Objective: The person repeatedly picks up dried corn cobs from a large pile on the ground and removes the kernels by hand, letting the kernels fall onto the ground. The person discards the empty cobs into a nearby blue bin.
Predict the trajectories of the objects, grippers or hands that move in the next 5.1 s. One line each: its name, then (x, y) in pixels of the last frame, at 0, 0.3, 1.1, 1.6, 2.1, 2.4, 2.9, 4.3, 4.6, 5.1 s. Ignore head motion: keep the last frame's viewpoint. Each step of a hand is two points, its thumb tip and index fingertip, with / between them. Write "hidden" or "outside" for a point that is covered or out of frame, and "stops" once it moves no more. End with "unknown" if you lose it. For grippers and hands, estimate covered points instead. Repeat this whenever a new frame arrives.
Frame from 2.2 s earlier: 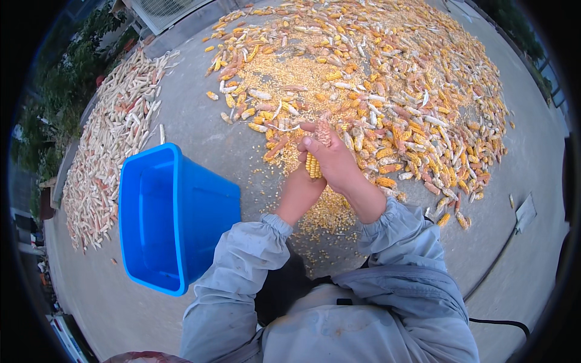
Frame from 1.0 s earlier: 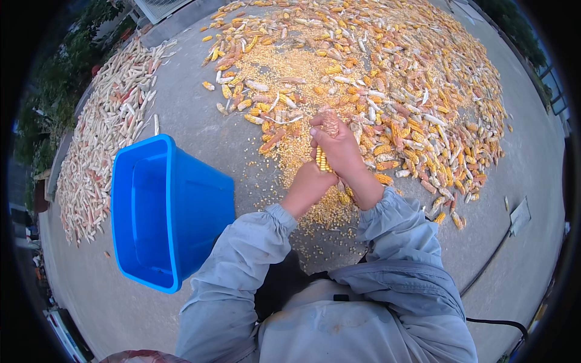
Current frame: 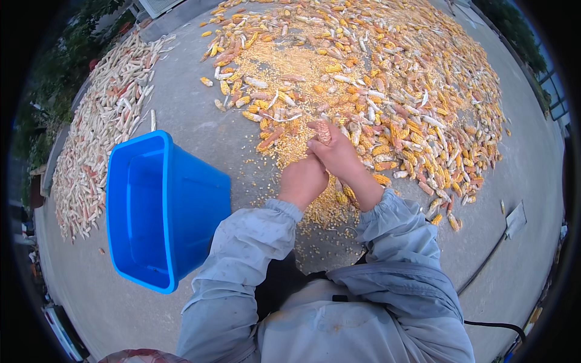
bare reddish corn cob: (324, 134) (334, 127) (330, 132) (332, 128) (333, 124) (348, 120) (334, 133) (344, 137) (341, 137) (349, 132)
slender white cob with yellow kernels: (311, 154) (315, 161) (305, 148) (322, 163) (323, 166) (310, 158) (308, 165) (315, 155) (312, 153) (313, 160)
left hand: (322, 170)/(312, 168) (320, 179)/(318, 185) (311, 160)/(302, 151) (334, 181)/(330, 177) (329, 184)/(323, 189) (305, 174)/(305, 186) (311, 179)/(309, 193) (321, 165)/(321, 162) (318, 165)/(305, 161) (312, 161)/(321, 159)
right hand: (310, 143)/(312, 128) (314, 132)/(316, 135) (316, 132)/(313, 119) (313, 133)/(311, 130) (311, 130)/(311, 129) (326, 122)/(321, 111) (314, 136)/(313, 130) (325, 148)/(318, 140) (325, 150)/(321, 140) (331, 139)/(329, 133)

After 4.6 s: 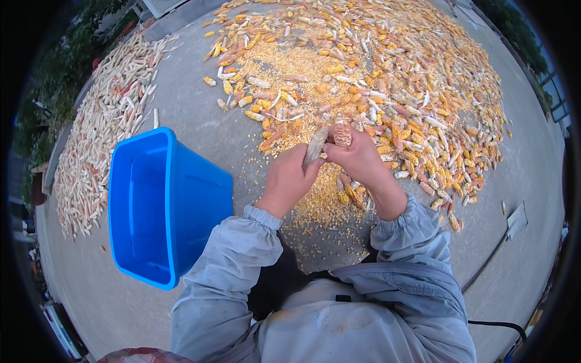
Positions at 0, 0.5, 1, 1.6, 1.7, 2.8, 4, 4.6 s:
bare reddish corn cob: (342, 135) (350, 130) (369, 164) (341, 153) (342, 151) (385, 178) (340, 146) (343, 121)
slender white cob with yellow kernels: (314, 151) (315, 158) (156, 210) hidden hidden hidden hidden hidden
left hand: (320, 162)/(307, 159) (313, 159)/(323, 156) (152, 183)/(168, 156) (243, 151)/(255, 142) (246, 150)/(257, 142) (289, 158)/(293, 157) (343, 184)/(328, 176) (324, 162)/(330, 186)
right hand: (327, 148)/(322, 138) (332, 137)/(331, 131) (362, 173)/(368, 171) (336, 158)/(343, 150) (334, 154)/(343, 144) (384, 179)/(386, 176) (326, 156)/(329, 153) (325, 125)/(326, 131)

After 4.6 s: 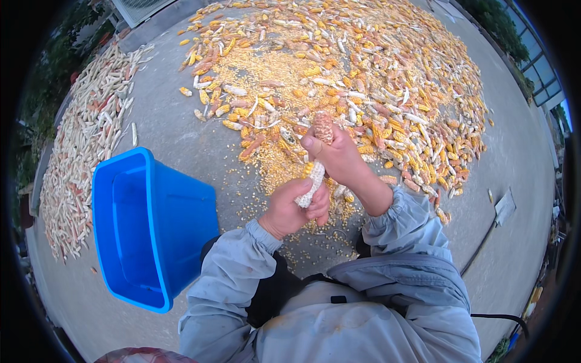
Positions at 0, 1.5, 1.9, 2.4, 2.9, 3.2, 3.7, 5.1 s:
bare reddish corn cob: (323, 130) (315, 142) (304, 146) (301, 148) (325, 131) (315, 149) (321, 142) (329, 133)
short white cob with yellow kernels: (311, 182) (310, 171) (305, 175) (301, 170) (295, 164) (291, 160) (295, 163) (278, 168)
left hand: (306, 176)/(315, 199) (315, 177)/(301, 168) (320, 183)/(313, 187) (314, 176)/(308, 168) (307, 183)/(303, 185) (309, 175)/(312, 174) (298, 177)/(288, 170) (284, 175)/(300, 172)
right hand: (306, 136)/(306, 141) (296, 148)/(297, 138) (289, 162)/(299, 137) (284, 161)/(286, 146) (306, 137)/(300, 124) (303, 165)/(295, 139) (308, 159)/(297, 142) (311, 141)/(309, 135)

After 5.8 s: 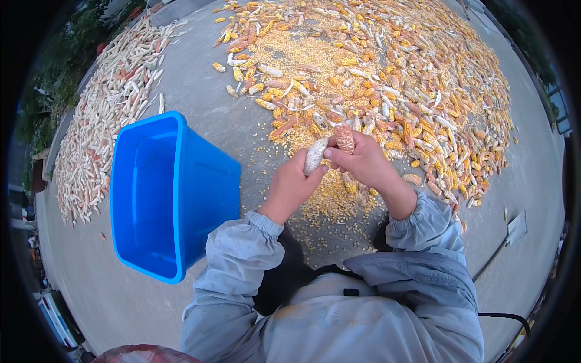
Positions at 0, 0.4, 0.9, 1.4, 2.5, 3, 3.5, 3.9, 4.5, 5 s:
bare reddish corn cob: (344, 139) (337, 146) (352, 129) (370, 162) hidden (346, 152) (370, 142) (357, 123) (357, 112) (359, 115)
short white cob with yellow kernels: (314, 157) (319, 167) (294, 150) hidden hidden hidden hidden hidden hidden hidden
pink cob with orange kernels: hidden hidden hidden hidden (346, 176) (320, 142) (324, 141) (338, 149) (337, 136) (341, 140)
left hand: (325, 168)/(312, 160) (330, 178)/(316, 169) (308, 157)/(308, 162) (160, 165)/(177, 135) (295, 154)/(298, 148) (313, 159)/(305, 145) (333, 156)/(316, 140) (345, 162)/(335, 149) (337, 150)/(329, 147) (338, 157)/(328, 136)
right hand: (328, 153)/(327, 147) (332, 158)/(336, 153) (340, 139)/(339, 137) (358, 177)/(360, 167) (356, 180)/(360, 173) (336, 150)/(330, 150) (364, 126)/(345, 120) (342, 122)/(334, 117) (349, 103)/(339, 103) (344, 112)/(338, 113)

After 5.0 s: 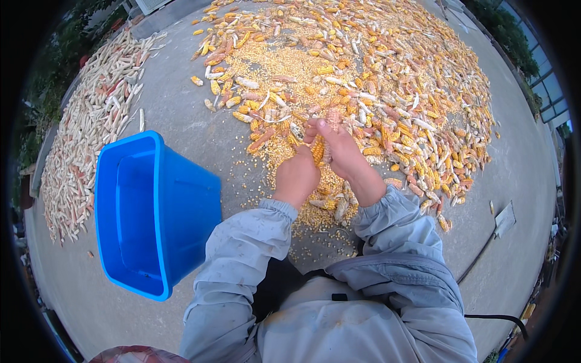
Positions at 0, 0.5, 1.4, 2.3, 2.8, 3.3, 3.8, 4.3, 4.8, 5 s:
bare reddish corn cob: (332, 125) (329, 127) (317, 130) (321, 135) (336, 128) (337, 133) (322, 129) (330, 127) stops
pink cob with orange kernels: (316, 151) (320, 159) (315, 162) (307, 154) (310, 156) (296, 144) (314, 160) (309, 151) (314, 163) (311, 166)
left hand: (314, 168)/(304, 147) (329, 175)/(321, 167) (327, 176)/(327, 179) (315, 167)/(309, 163) (315, 165)/(316, 165) (310, 155)/(301, 150) (329, 168)/(326, 159) (312, 170)/(308, 169) (317, 180)/(315, 174) (315, 187)/(318, 182)
right hand: (317, 123)/(312, 124) (312, 134)/(318, 129) (305, 136)/(310, 125) (307, 130)/(301, 124) (320, 124)/(315, 124) (324, 122)/(313, 121) (305, 134)/(306, 126) (312, 125)/(310, 127) (305, 137)/(310, 143) (308, 137)/(311, 144)

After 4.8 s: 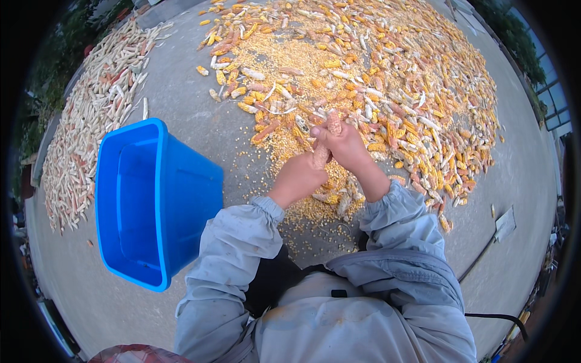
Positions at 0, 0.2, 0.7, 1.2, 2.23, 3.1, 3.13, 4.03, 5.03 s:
bare reddish corn cob: (333, 125) (337, 124) (331, 129) (333, 126) (340, 133) (343, 131) (343, 131) (345, 139) (356, 163)
left hand: (322, 173)/(320, 167) (320, 180)/(324, 175) (327, 183)/(322, 184) (316, 175)/(312, 168) (320, 184)/(311, 186) (319, 171)/(315, 177) (319, 172)/(315, 176) (302, 173)/(318, 183) (146, 165)/(154, 139)
right hand: (313, 129)/(317, 136) (315, 129)/(318, 136) (312, 130)/(309, 124) (313, 134)/(310, 130) (321, 136)/(312, 130) (327, 133)/(318, 119) (325, 133)/(317, 119) (342, 119)/(317, 118) (350, 168)/(357, 165)

